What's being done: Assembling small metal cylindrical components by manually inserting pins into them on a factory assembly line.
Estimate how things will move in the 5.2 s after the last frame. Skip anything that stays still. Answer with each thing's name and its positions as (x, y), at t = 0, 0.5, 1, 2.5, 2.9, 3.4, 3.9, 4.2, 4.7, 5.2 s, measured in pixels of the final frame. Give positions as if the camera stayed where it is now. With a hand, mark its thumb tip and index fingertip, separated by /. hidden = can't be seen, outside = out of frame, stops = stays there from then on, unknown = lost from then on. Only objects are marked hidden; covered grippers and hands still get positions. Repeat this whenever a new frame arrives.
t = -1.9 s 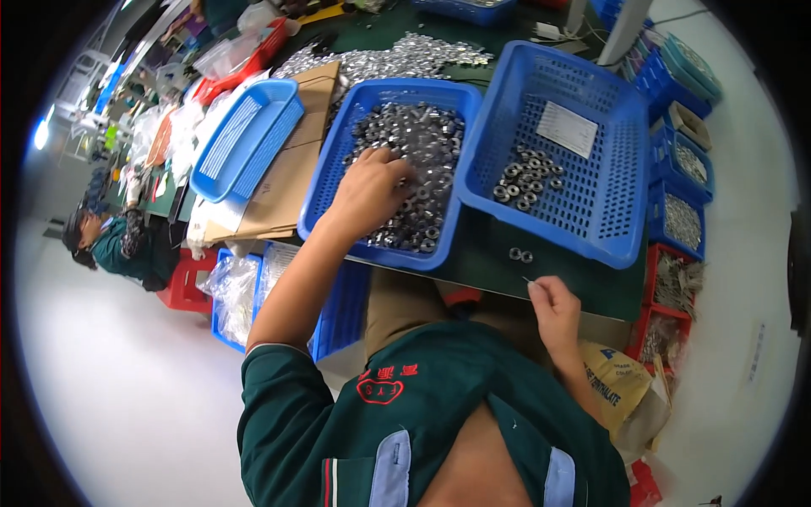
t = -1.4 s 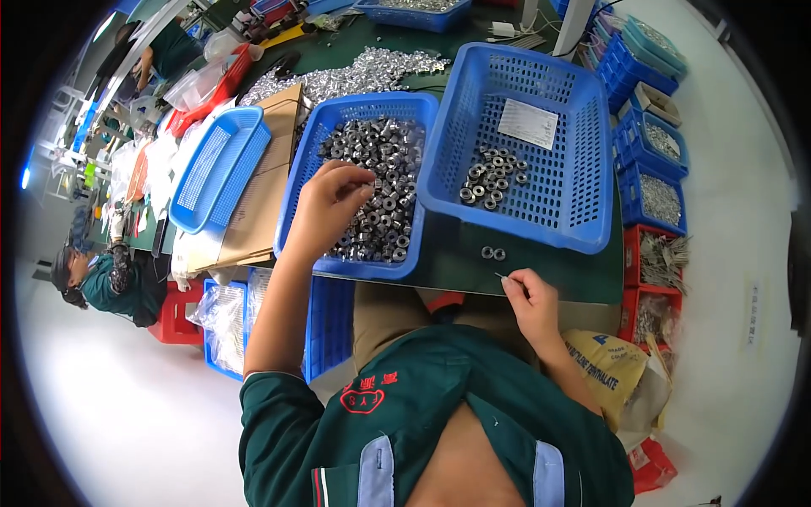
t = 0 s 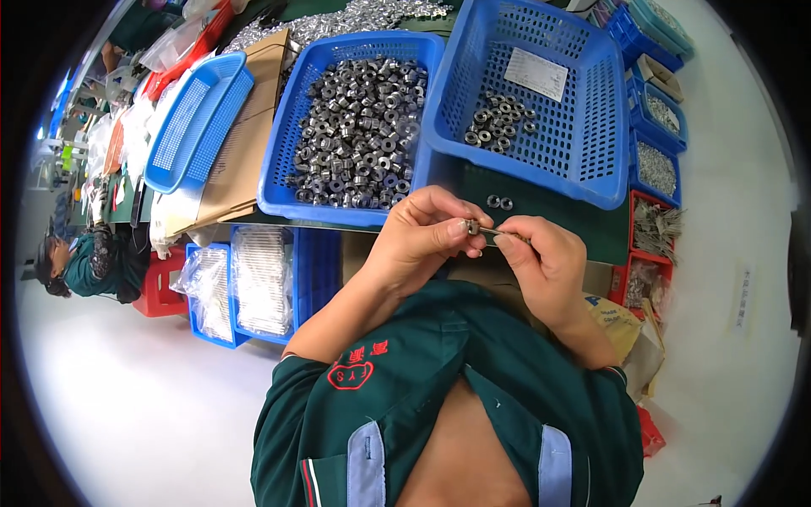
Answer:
small screwdriver with yellow handle: (499, 233) (498, 239) (498, 241) (499, 246) (527, 264) (587, 449) (494, 274) (500, 271) (503, 253) (499, 239)
small metal cylindrical collar: (471, 227) (472, 236) (472, 235) (489, 246) (514, 199) (535, 155) (548, 125) stops
small metal cylindrical collar: hidden hidden hidden hidden hidden hidden hidden hidden (396, 130) (464, 226)
left hand: (460, 224)/(459, 215) (454, 231)/(456, 225) (469, 242)/(476, 224) (472, 248)/(486, 234) (490, 151)/(496, 143) (510, 113)/(521, 103) (377, 130)/(382, 116) (381, 139)/(383, 122) (391, 146)/(399, 123) (454, 235)/(464, 212)
right hand: (500, 236)/(507, 234) (497, 242)/(507, 238) (502, 241)/(505, 238) (506, 251)/(518, 251) (541, 280)/(542, 271) (580, 484)/outside (497, 290)/(491, 265) (498, 278)/(493, 256) (499, 264)/(502, 245) (498, 243)/(504, 231)

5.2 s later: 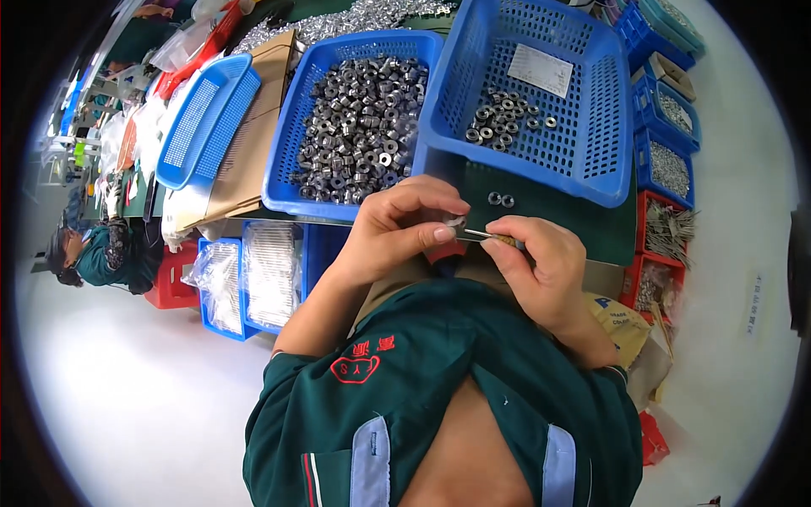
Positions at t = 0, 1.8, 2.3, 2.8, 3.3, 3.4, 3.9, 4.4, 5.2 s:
small screwdriver with yellow handle: (492, 237) (487, 240) (489, 239) (519, 243) (520, 245) (512, 245) (507, 249) (514, 248) (500, 223)
left hand: (448, 233)/(458, 210) (452, 239)/(443, 191) (458, 237)/(473, 202) (514, 144)/(521, 140) (459, 69)/(462, 65) (408, 76)/(406, 74) (390, 104)/(382, 96) (397, 100)/(392, 84) (428, 192)/(462, 191)
right hand: (491, 242)/(496, 229) (490, 243)/(494, 235) (491, 241)/(502, 239) (526, 242)/(527, 242) (527, 246)/(528, 246) (520, 244)/(520, 245) (517, 249)/(519, 248) (523, 250)/(525, 251) (498, 225)/(506, 220)

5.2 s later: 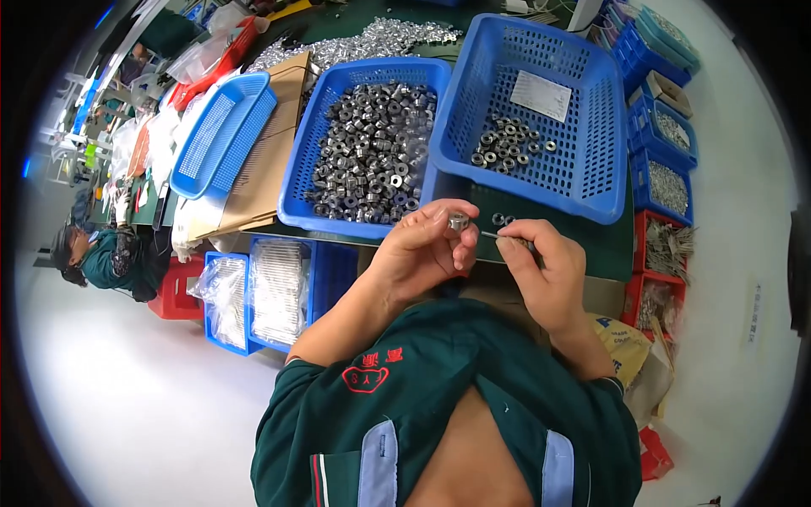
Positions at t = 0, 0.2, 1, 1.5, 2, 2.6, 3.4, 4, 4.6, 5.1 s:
small screwdriver with yellow handle: (504, 238) (499, 238) (495, 246) (495, 241) (536, 235) (543, 264) (517, 266) (510, 262) (496, 251) (477, 250)
small metal cylindrical collar: (457, 222) (466, 230) (476, 242) hidden hidden hidden hidden hidden hidden hidden
left hand: (438, 210)/(469, 209) (447, 217)/(472, 218) (462, 232)/(474, 227) (477, 229)/(475, 223) (522, 232)/(518, 213) (534, 169)/(537, 159) (414, 128)/(417, 115) (412, 106)/(417, 115) (454, 247)/(462, 235) (457, 248)/(464, 238)
right hand: (502, 240)/(509, 236) (499, 241)/(506, 235) (504, 243)/(499, 259) (507, 248)/(512, 247) (542, 235)/(536, 247) (551, 267)/(545, 273) (523, 265)/(521, 272) (517, 261)/(514, 267) (502, 252)/(504, 252) (482, 252)/(487, 252)

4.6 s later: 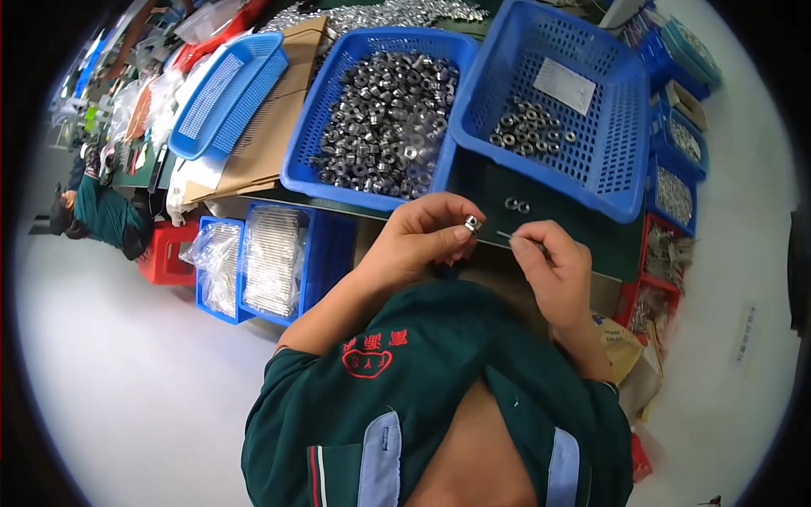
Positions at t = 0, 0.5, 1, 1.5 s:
small screwdriver with yellow handle: (512, 237) (492, 234) (490, 232) (499, 242)
right hand: (518, 239)/(519, 238) (498, 236)/(503, 237) (498, 232)/(494, 247) (506, 245)/(510, 241)

